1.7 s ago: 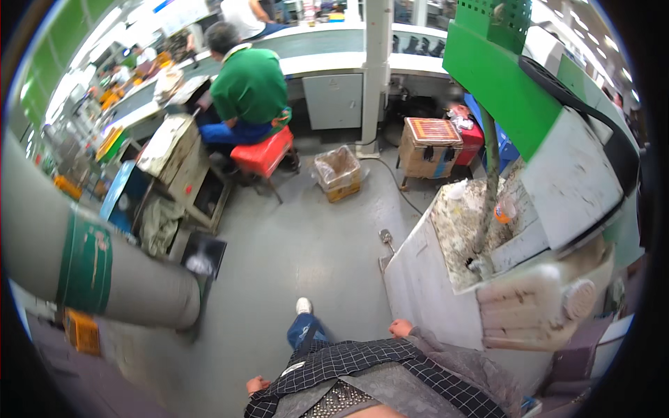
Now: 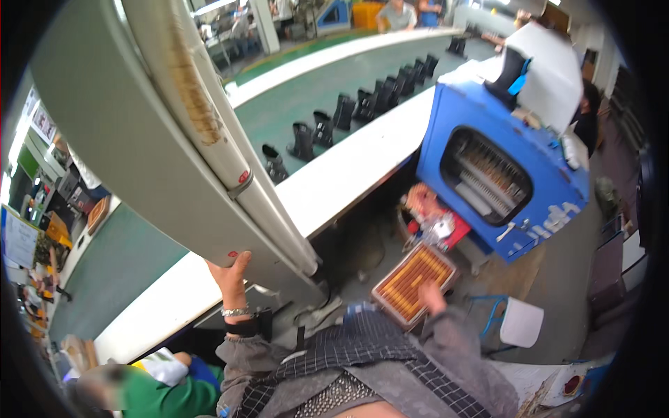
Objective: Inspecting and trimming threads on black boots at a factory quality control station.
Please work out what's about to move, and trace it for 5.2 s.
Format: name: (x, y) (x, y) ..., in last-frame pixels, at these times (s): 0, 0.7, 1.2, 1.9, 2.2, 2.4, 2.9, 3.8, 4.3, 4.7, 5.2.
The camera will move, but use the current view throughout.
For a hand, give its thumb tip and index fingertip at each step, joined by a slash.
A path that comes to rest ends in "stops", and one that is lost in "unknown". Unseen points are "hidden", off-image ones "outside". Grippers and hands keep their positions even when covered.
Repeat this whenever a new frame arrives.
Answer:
black quilted buckle boot: (274, 164) (265, 157) (309, 142) (361, 160) (352, 157) (350, 154) (318, 173) (320, 179) (336, 163) (334, 165) (320, 177)
black quilted buckle boot: (301, 141) (301, 141) (301, 141) (301, 141) (301, 141) (301, 141) (301, 141) (354, 163) (363, 167) (365, 167) (375, 152)
left hand: (244, 254)/(216, 239) (220, 303)/(211, 288) (195, 305)/(185, 289) (467, 158)/(459, 119) (446, 213)/(453, 168) (413, 181)/(378, 148) (330, 197)/(319, 196) (322, 198)/(311, 199) (337, 191)/(326, 189) (340, 189)/(326, 189) (327, 194)/(312, 195)
right hand: (422, 283)/(421, 287) (268, 188)/(277, 168) (305, 149)/(302, 153) (350, 191)/(344, 179) (347, 190)/(341, 175) (348, 193)/(342, 178) (334, 186)/(319, 174) (360, 161)/(351, 163) (371, 164)/(358, 171) (372, 164)/(360, 170) (378, 151)/(375, 146)

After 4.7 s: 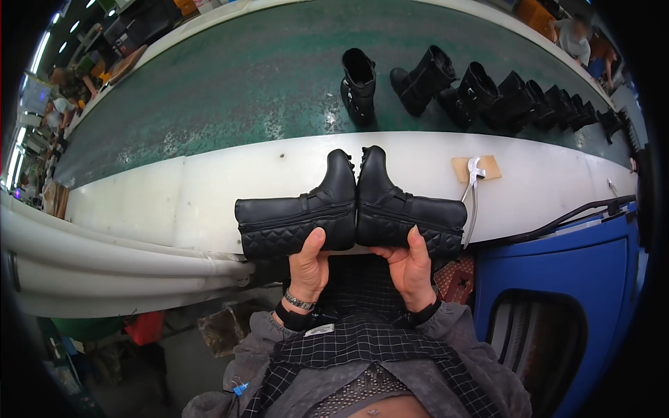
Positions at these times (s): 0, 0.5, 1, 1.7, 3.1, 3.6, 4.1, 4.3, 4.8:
black quilted buckle boot: (302, 217) (262, 214) (217, 204) (225, 212) stops
black quilted buckle boot: (405, 213) (446, 197) (484, 181) (497, 178) (491, 179) (434, 226) (437, 225) (437, 223) (409, 247)
black quilted buckle boot: (358, 86) (358, 86) (358, 86) (362, 85) (306, 212) (336, 226) (339, 227) (339, 225) (359, 248)
left hand: (321, 231)/(309, 206) (294, 223)/(274, 203) (257, 213)/(229, 203) (284, 268)/(243, 258) (328, 225)/(316, 202) (352, 237)/(349, 218) (354, 240)/(352, 221) (356, 242)/(353, 223) (384, 256)/(372, 229)
right hand: (415, 227)/(390, 216) (446, 211)/(451, 195) (459, 219)/(482, 194) (361, 86)/(371, 84) (473, 198)/(480, 185) (437, 238)/(421, 223) (439, 240)/(419, 228) (439, 241)/(420, 226) (394, 256)/(429, 247)

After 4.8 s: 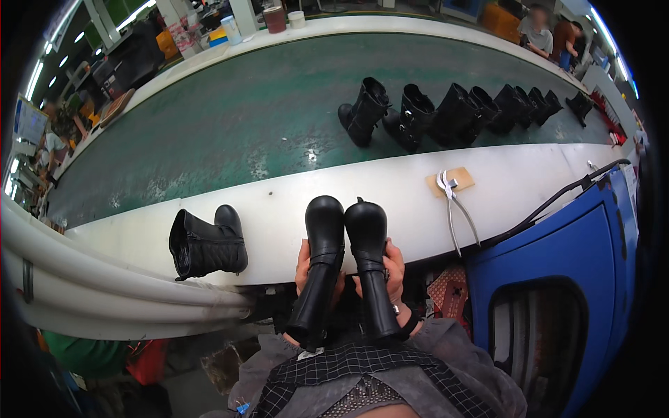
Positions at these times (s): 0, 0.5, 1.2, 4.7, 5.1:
black quilted buckle boot: (371, 263) (351, 271) (356, 282) (310, 384) (313, 390)
black quilted buckle boot: (319, 266) (315, 269) (324, 276) (297, 282) (297, 282)
left hand: (345, 273)/(329, 249) (302, 255)/(311, 240) (323, 253)/(317, 222) (338, 392)/(355, 349) (343, 400)/(364, 356)
right hand: (356, 272)/(384, 259) (366, 280)/(373, 265) (344, 265)/(365, 235) (392, 370)/(388, 367) (391, 370)/(382, 369)

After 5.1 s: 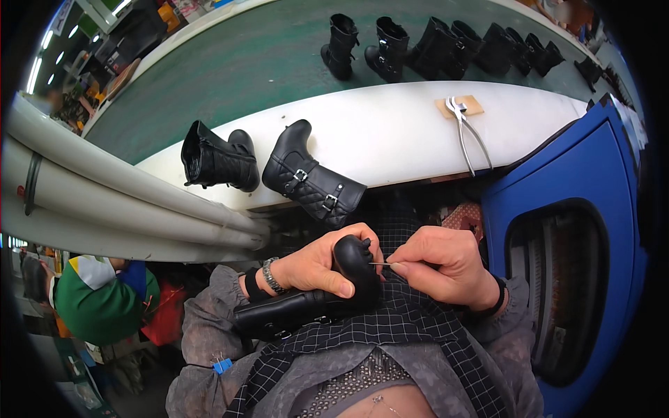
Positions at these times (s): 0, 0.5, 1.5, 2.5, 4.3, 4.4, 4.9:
black quilted buckle boot: (322, 299) (324, 303) (333, 305) (356, 306) (355, 295) (350, 293) (335, 289)
thin needle-like pick: (380, 263) (387, 274) (389, 278) (383, 302) (373, 283) (368, 281) (368, 246)
left hand: (353, 300)/(376, 253) (358, 308)/(378, 263) (363, 317)/(386, 273) (361, 336)/(383, 302) (354, 329)/(386, 300) (351, 322)/(384, 294) (356, 285)/(383, 270)
right hand: (404, 265)/(395, 262) (410, 276)/(405, 274) (408, 272)/(404, 270) (397, 295)/(401, 289) (379, 274)/(388, 270) (373, 274)/(382, 270) (378, 244)/(386, 242)

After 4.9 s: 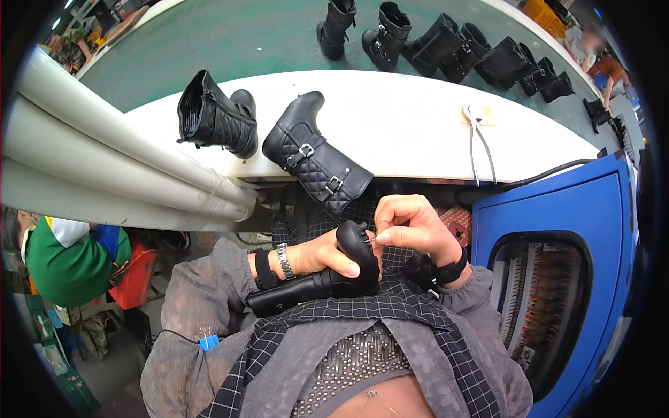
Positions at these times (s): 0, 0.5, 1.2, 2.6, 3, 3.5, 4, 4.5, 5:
black quilted buckle boot: (329, 279) (335, 278) (337, 282) (340, 287) (339, 289) (337, 286) stops
thin needle-like pick: (371, 239) (387, 240) (391, 244) (400, 253) (402, 259) (394, 256) (385, 245) (389, 246) (386, 250)
left hand: (354, 279)/(380, 265) (364, 273)/(378, 256) (373, 276)/(381, 258) (375, 288)/(385, 271) (376, 293)/(385, 277) (375, 292)/(386, 279) (372, 279)/(386, 265) (370, 284)/(383, 273) (371, 288)/(387, 273)
right hand: (382, 238)/(390, 238) (404, 242)/(395, 235) (413, 249)/(404, 242) (414, 256)/(406, 251) (417, 258)/(407, 254) (406, 254)/(397, 252) (390, 247)/(388, 240) (403, 243)/(406, 240) (392, 249)/(396, 244)

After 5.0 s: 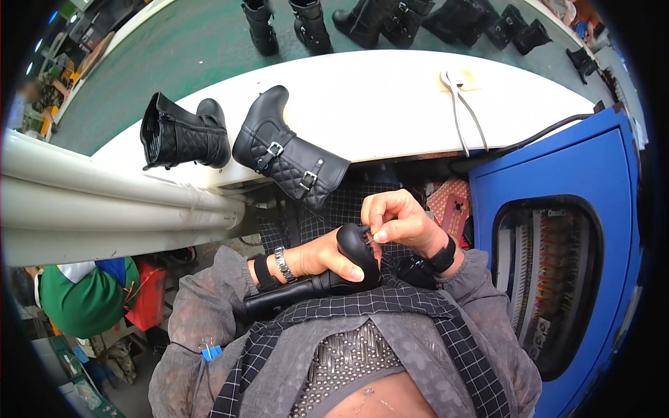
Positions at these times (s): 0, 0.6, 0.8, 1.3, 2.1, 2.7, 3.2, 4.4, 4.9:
black quilted buckle boot: (324, 283) (314, 266) (333, 235) (332, 175) (355, 183) (373, 182) (364, 211) (492, 122) (476, 93)
thin needle-like pick: (371, 240) (427, 199) hidden hidden hidden hidden hidden hidden hidden
left hand: (360, 282)/(378, 263) (346, 245)/(363, 231) (329, 204)/(352, 189) (325, 94)/(369, 117) (347, 123)/(348, 103) (358, 138)/(342, 96) (368, 151)/(352, 103) (426, 128)/(440, 117) (447, 131)/(435, 103)
right hand: (377, 239)/(381, 232) (443, 211)/(441, 205) (525, 262)/(538, 232) unknown

